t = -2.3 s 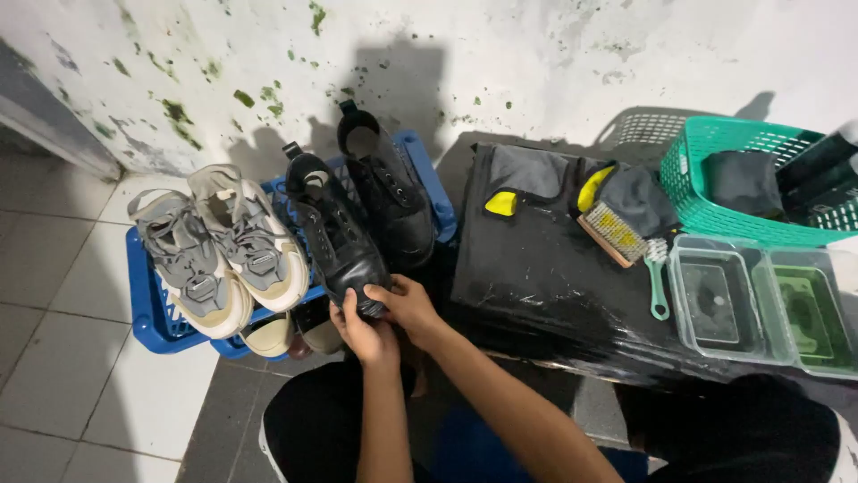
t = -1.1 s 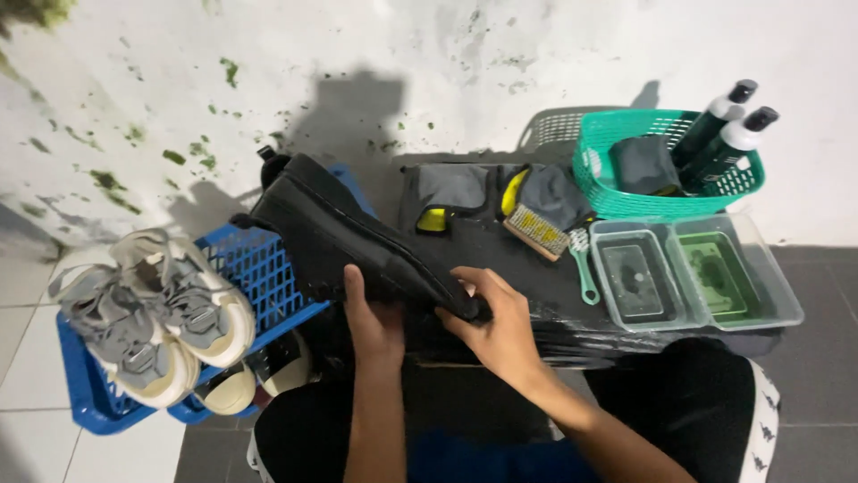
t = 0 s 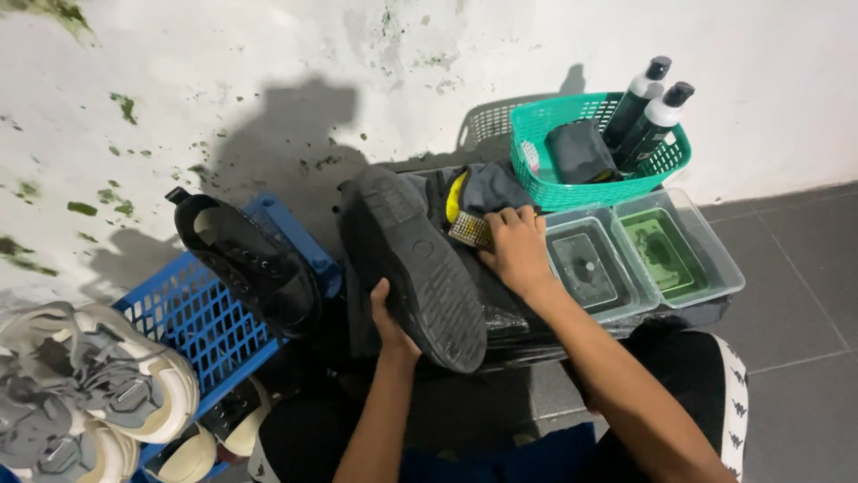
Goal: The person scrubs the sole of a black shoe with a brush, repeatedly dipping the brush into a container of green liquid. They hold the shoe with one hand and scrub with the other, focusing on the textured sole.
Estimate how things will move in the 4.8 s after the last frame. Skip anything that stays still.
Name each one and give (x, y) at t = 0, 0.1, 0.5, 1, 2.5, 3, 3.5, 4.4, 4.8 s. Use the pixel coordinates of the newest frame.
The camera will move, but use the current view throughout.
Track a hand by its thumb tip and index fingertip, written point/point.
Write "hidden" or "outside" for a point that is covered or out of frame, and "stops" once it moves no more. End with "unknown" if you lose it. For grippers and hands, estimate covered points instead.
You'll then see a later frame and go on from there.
black leather shoe: (413, 266) (414, 264) (423, 264) (428, 265) (427, 259) (431, 261) (431, 260) (438, 260) (444, 258)
wooden scrub brush: (476, 231) (479, 232) (510, 216) (572, 219) (650, 237) (653, 232) (660, 224) (462, 231) (464, 237)
left hand: (388, 269)/(411, 261) (390, 265)/(413, 258) (389, 268)/(423, 256) (398, 270)/(435, 250) (401, 263)/(421, 239) (394, 270)/(435, 250) (395, 269)/(435, 250) (387, 251)/(427, 251) (400, 252)/(372, 266)
right hand: (485, 256)/(490, 219) (484, 258)/(494, 222) (496, 232)/(505, 223) (587, 203)/(572, 186) (652, 245)/(655, 224) (658, 241)/(660, 219) (661, 237)/(666, 214) (472, 249)/(453, 212) (468, 260)/(452, 223)

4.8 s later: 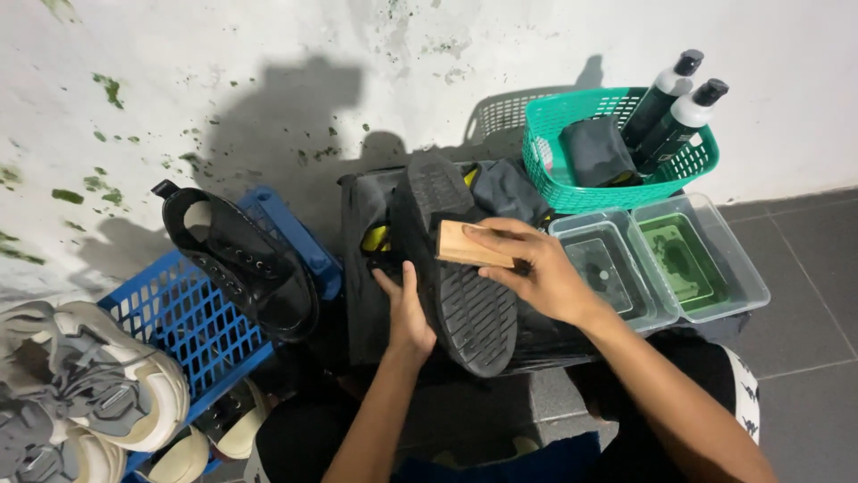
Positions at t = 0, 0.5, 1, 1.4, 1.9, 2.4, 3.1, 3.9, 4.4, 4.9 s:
black leather shoe: (453, 264) (457, 264) (449, 258) (451, 261) (452, 267) (446, 257) (443, 261) (440, 249) stops
wooden scrub brush: (476, 244) (477, 243) (468, 247) (464, 239) (467, 248) (459, 259) (463, 239) (448, 272) (446, 278) (447, 270)
left hand: (407, 259)/(375, 270) (415, 257)/(372, 276) (413, 224)/(413, 237) (426, 236)/(396, 237) (421, 234)/(399, 231) (420, 234)/(404, 233) (409, 247)/(426, 237) (412, 263)/(426, 250) (409, 257)/(416, 238) (405, 258)/(422, 244)
right hand: (481, 271)/(466, 231) (483, 269)/(466, 226) (472, 273)/(457, 233) (477, 267)/(453, 236) (476, 273)/(457, 242) (475, 277)/(452, 246) (484, 261)/(456, 230) (472, 290)/(442, 263) (471, 291)/(440, 267) (468, 286)/(440, 259)

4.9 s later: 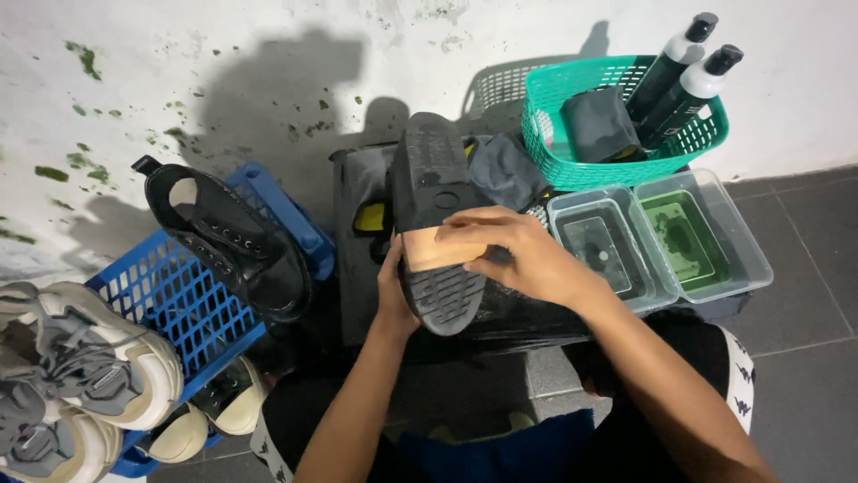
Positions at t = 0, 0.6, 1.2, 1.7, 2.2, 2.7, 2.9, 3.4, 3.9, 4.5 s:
wooden scrub brush: (444, 247) (445, 261) (441, 284) (437, 260) (451, 300) (447, 282) (456, 303) (450, 283) (456, 307) (447, 293)
right hand: (466, 264)/(436, 236) (470, 271)/(442, 246) (470, 288)/(434, 278) (466, 270)/(440, 262) (479, 296)/(440, 291) (477, 280)/(441, 269) (483, 299)/(451, 298) (484, 277)/(447, 272) (479, 300)/(450, 295) (476, 287)/(443, 283)

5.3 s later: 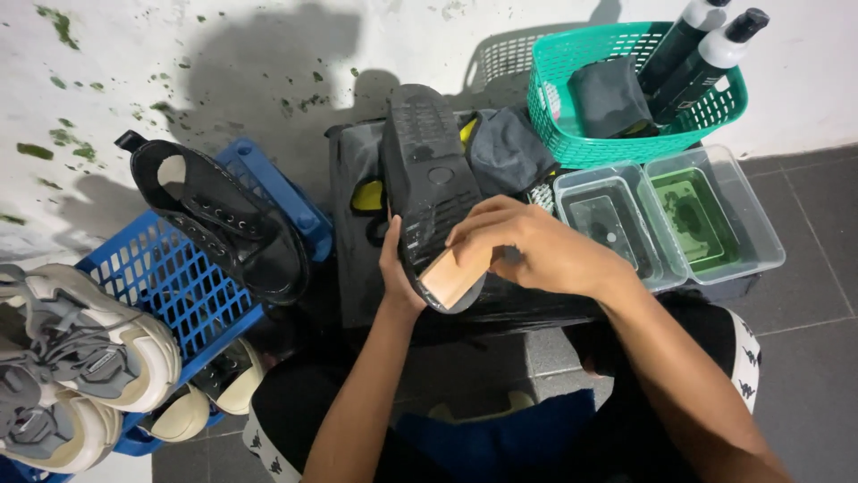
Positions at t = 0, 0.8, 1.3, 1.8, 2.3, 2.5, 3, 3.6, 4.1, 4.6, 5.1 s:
wooden scrub brush: (456, 271) (462, 267) (455, 256) (451, 238) (458, 288) (446, 272) (452, 292) (467, 232) (451, 259) (475, 266) (472, 261)
left hand: (400, 220)/(417, 193) (397, 210)/(410, 189) (389, 218)/(427, 203) (383, 214)/(431, 204) (383, 213)/(434, 201) (383, 214)/(437, 200) (380, 211)/(429, 198) (390, 213)/(430, 199) (386, 214)/(432, 202) (380, 212)/(422, 195) (383, 211)/(426, 196)
right hand: (486, 266)/(453, 265) (496, 264)/(459, 263) (481, 267)/(445, 242) (477, 252)/(448, 228) (482, 286)/(449, 284) (476, 272)/(441, 269) (474, 288)/(443, 291) (495, 243)/(470, 225) (473, 268)/(449, 248) (503, 264)/(468, 243) (509, 258)/(462, 241)

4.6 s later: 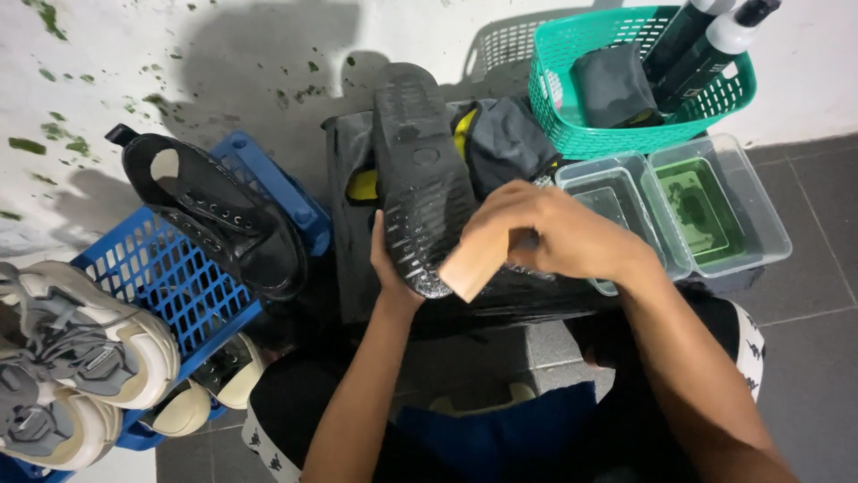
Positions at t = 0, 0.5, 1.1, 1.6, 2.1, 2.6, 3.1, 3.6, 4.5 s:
wooden scrub brush: (475, 263) (472, 257) (462, 280) (470, 241) (468, 253) (466, 234) (468, 233) (465, 246) (466, 240)
left hand: (378, 207)/(421, 189) (381, 206)/(425, 190) (386, 205)/(428, 190) (385, 213)/(421, 196) (383, 213)/(427, 194) (383, 209)/(438, 188) (385, 208)/(437, 187) (382, 209)/(433, 187) (381, 204)/(426, 190)
right hand: (504, 261)/(467, 239) (509, 254)/(462, 237) (493, 273)/(454, 265) (497, 247)/(467, 219) (499, 258)/(463, 228) (496, 241)/(466, 213) (496, 237)/(462, 207) (496, 251)/(459, 220) (492, 251)/(459, 216)

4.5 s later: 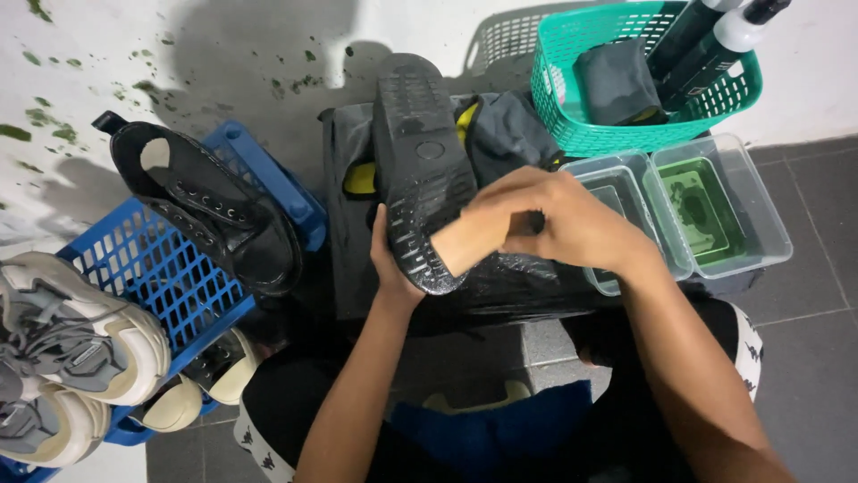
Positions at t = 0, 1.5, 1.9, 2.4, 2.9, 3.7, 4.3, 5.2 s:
black leather shoe: (424, 173) (425, 172) (425, 173) (426, 173) (427, 173) (431, 177) (437, 186) (433, 185)
wooden scrub brush: (471, 239) (484, 221) (479, 221) (500, 210) (500, 218) (488, 209) (485, 197) (488, 212)
left hand: (383, 200)/(429, 186) (385, 197)/(431, 187) (385, 197)/(432, 188) (386, 199)/(428, 190) (385, 200)/(424, 188) (391, 205)/(423, 188) (411, 229)/(392, 189) (410, 229)/(389, 192)
right hand: (496, 251)/(464, 214) (518, 230)/(486, 198) (515, 228)/(483, 196) (536, 218)/(500, 180) (539, 222)/(502, 192) (516, 221)/(489, 181) (505, 221)/(485, 175) (523, 227)/(488, 186)

